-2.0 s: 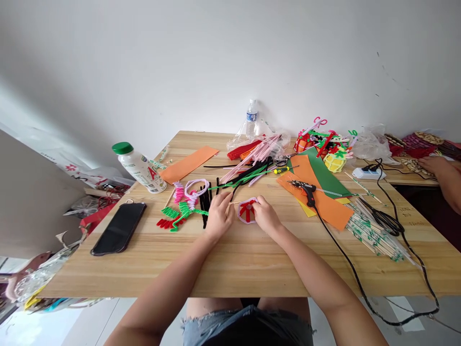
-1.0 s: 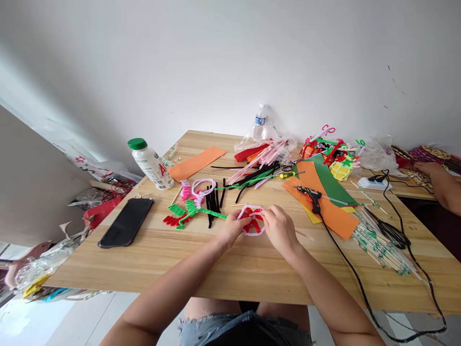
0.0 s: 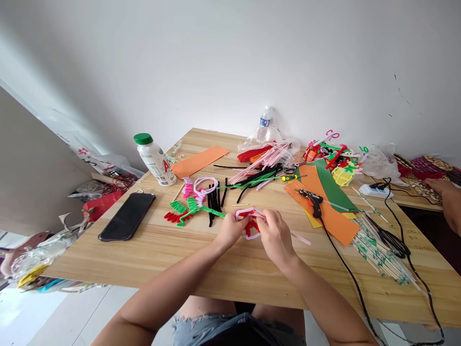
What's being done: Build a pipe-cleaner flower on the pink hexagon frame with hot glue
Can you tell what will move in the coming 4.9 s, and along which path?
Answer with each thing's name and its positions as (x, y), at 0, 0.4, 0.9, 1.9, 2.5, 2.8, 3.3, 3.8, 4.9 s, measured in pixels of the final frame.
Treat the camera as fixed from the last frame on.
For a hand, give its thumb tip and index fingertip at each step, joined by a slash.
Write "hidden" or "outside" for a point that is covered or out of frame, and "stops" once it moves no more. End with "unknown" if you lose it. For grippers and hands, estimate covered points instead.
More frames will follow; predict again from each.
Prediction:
right hand: (261, 220)/(257, 223) (264, 226)/(255, 221) (260, 231)/(255, 226) (259, 227)/(253, 222) (258, 222)/(252, 223) (258, 221)/(254, 222) (254, 221)/(251, 225) (258, 227)/(252, 227) (253, 227)/(243, 228)

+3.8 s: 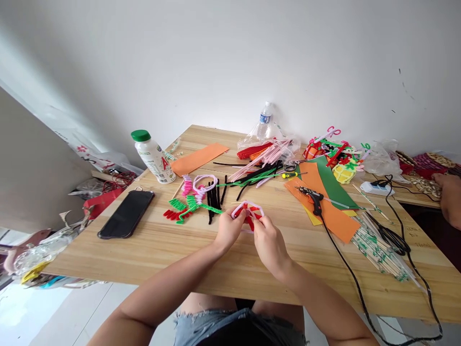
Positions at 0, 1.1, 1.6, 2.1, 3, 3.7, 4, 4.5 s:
black hot glue gun: (314, 197) (314, 197) (314, 197) (314, 197) (316, 192) (318, 180) (290, 192) (271, 215)
left hand: (249, 209)/(248, 210) (248, 209)/(248, 209) (253, 213)/(248, 211) (252, 217)/(247, 213) (258, 220)/(252, 212) (258, 219)/(252, 212) (258, 219)/(253, 211) (253, 213)/(248, 207)
right hand: (258, 224)/(252, 225) (253, 225)/(242, 226) (250, 228)/(242, 232) (293, 201)/(288, 202) (309, 200)/(313, 198) (309, 185)/(309, 188) (277, 199)/(283, 207) (259, 223)/(255, 228)

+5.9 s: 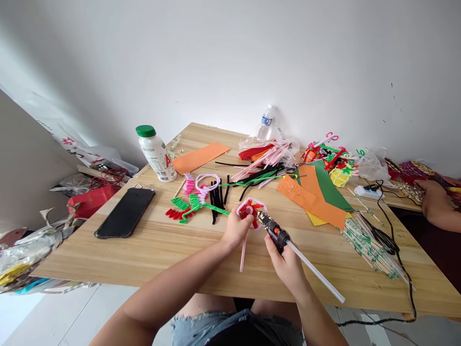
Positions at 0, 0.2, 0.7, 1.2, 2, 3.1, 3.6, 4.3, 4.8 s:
black hot glue gun: (274, 232) (272, 231) (271, 230) (271, 230) (271, 230) hidden (358, 192) (310, 203) (310, 203)

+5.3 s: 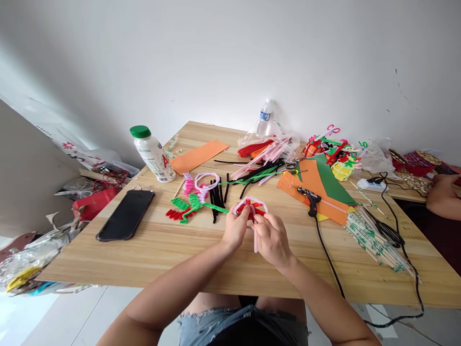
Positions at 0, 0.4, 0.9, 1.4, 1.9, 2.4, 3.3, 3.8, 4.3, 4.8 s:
pink and red hexagonal pipe-cleaner flower: (250, 210) (250, 212) (255, 211) (258, 219) stops
left hand: (251, 205)/(249, 207) (251, 207)/(251, 206) (249, 205)/(253, 210) (262, 218)/(261, 210) (251, 219)/(254, 219) (252, 214)/(252, 216) (248, 222)/(250, 209) (249, 222)/(256, 205) stops
right hand: (257, 225)/(253, 230) (258, 224)/(254, 231) (260, 221)/(254, 225) (270, 222)/(261, 224) (266, 226)/(260, 232) (264, 223)/(257, 225) (264, 222)/(258, 226) (267, 221)/(262, 226) (267, 225)/(264, 231) (265, 225)/(261, 232)

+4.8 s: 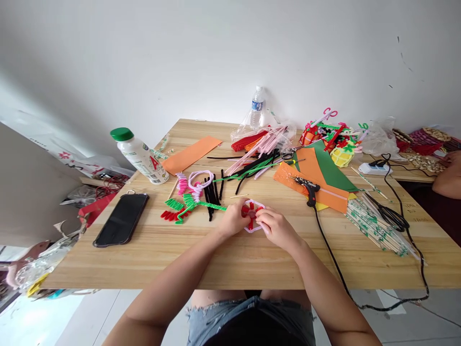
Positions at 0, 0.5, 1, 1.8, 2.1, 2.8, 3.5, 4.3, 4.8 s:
left hand: (248, 216)/(251, 201) (247, 216)/(250, 204) (247, 212)/(249, 206) (244, 213)/(249, 208) (245, 213)/(250, 204) (246, 211)/(249, 206) (245, 210)/(248, 207) (244, 211)/(244, 217) (243, 213)/(248, 214)

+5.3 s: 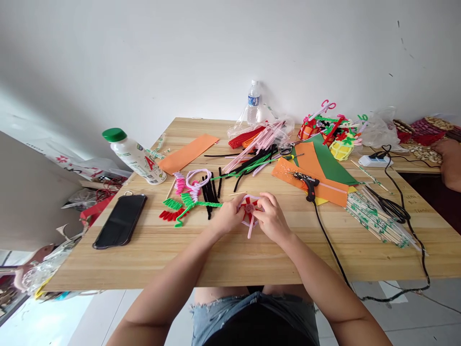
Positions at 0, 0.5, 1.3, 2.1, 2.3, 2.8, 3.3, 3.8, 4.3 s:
left hand: (243, 207)/(248, 205) (246, 210)/(246, 213) (246, 210)/(247, 208) (246, 211)/(248, 210) (246, 211)/(247, 211) (248, 207)/(246, 212) (248, 208)/(243, 216) (247, 209)/(247, 208) (246, 206)/(246, 209)
right hand: (255, 210)/(251, 218) (254, 213)/(246, 216) (262, 212)/(254, 217) (257, 207)/(256, 213) (256, 206)/(256, 212) (259, 210)/(259, 217) (258, 205)/(255, 211) (256, 203)/(251, 204) (260, 203)/(258, 208)

